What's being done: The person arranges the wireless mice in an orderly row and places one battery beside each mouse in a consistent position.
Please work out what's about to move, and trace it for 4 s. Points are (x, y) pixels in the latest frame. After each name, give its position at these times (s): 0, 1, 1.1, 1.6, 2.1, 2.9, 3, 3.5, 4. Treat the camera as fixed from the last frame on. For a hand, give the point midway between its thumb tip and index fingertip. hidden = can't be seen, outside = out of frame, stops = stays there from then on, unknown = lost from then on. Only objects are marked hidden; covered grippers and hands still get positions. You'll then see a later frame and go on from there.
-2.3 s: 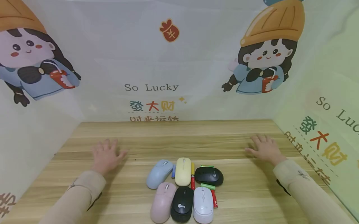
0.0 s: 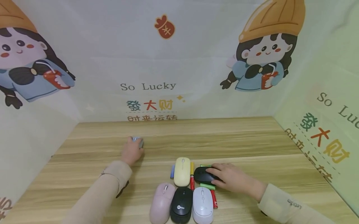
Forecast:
pink mouse: (162, 203) (162, 203) (162, 203) (162, 203) (162, 205) (162, 204) (161, 203) (141, 189) (125, 185)
left hand: (141, 141) (141, 138) (142, 138) (167, 176) (169, 185) (168, 189) (168, 188) (149, 173) (134, 170)

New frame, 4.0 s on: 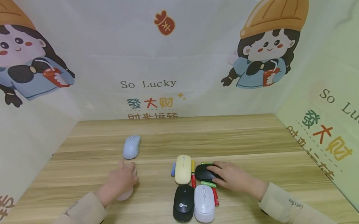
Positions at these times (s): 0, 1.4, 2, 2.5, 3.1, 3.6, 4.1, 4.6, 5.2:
pale yellow mouse: (183, 169) (183, 169) (183, 169) (185, 168) (185, 167) (182, 143) (179, 145) stops
left hand: (135, 168) (136, 161) (175, 157) (184, 161) (184, 159) (180, 138) (177, 139) (176, 133) (189, 182)

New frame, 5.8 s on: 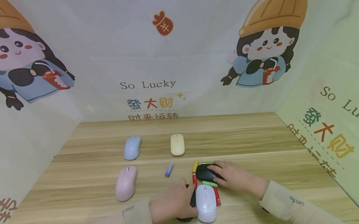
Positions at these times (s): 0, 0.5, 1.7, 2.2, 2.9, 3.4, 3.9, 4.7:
black mouse with white logo: (187, 203) (186, 201) (181, 177) stops
plain black mouse: (209, 172) (209, 172) (209, 172) (209, 172) (208, 173) (209, 173) (213, 159) (215, 141)
left hand: (191, 194) (190, 191) (183, 167) (180, 160) (136, 168) stops
right hand: (204, 169) (204, 169) (204, 169) (204, 169) (200, 169) (200, 170) (204, 156) (208, 136)

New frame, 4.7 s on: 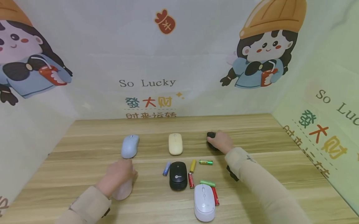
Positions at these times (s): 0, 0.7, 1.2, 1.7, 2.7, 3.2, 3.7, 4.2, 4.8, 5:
white mouse: (204, 202) (204, 202) (204, 202) (204, 202) (203, 203) (204, 204) (204, 203) (204, 204) (224, 170) (228, 167)
right hand: (206, 136) (205, 135) (206, 135) (203, 137) (188, 191) (188, 190) (189, 189) (189, 188) (208, 157) (214, 155)

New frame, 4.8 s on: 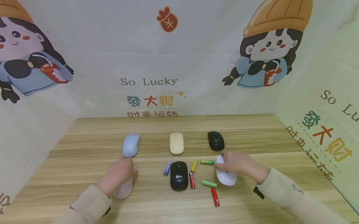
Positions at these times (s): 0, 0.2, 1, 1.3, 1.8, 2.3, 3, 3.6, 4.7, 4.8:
green and gold battery: (208, 162) (208, 162) (208, 162) (208, 162) (208, 162) (208, 162) (208, 162) (206, 162) (204, 151) (208, 145)
right hand: (210, 158) (215, 155) (214, 158) (214, 158) (214, 159) (213, 159) (210, 152) (199, 158) (198, 147) (202, 142)

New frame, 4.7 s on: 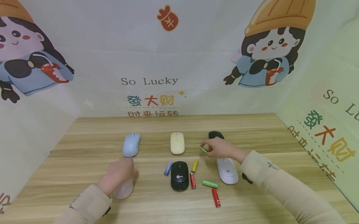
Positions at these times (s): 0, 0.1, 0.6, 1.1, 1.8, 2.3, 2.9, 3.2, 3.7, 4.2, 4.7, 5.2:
green and gold battery: (205, 151) (209, 145) (227, 136) (230, 141) stops
right hand: (199, 147) (202, 141) (219, 132) (220, 137) (220, 138) (220, 137) (220, 138) (221, 138) (221, 137) (211, 141) (198, 178) (199, 179)

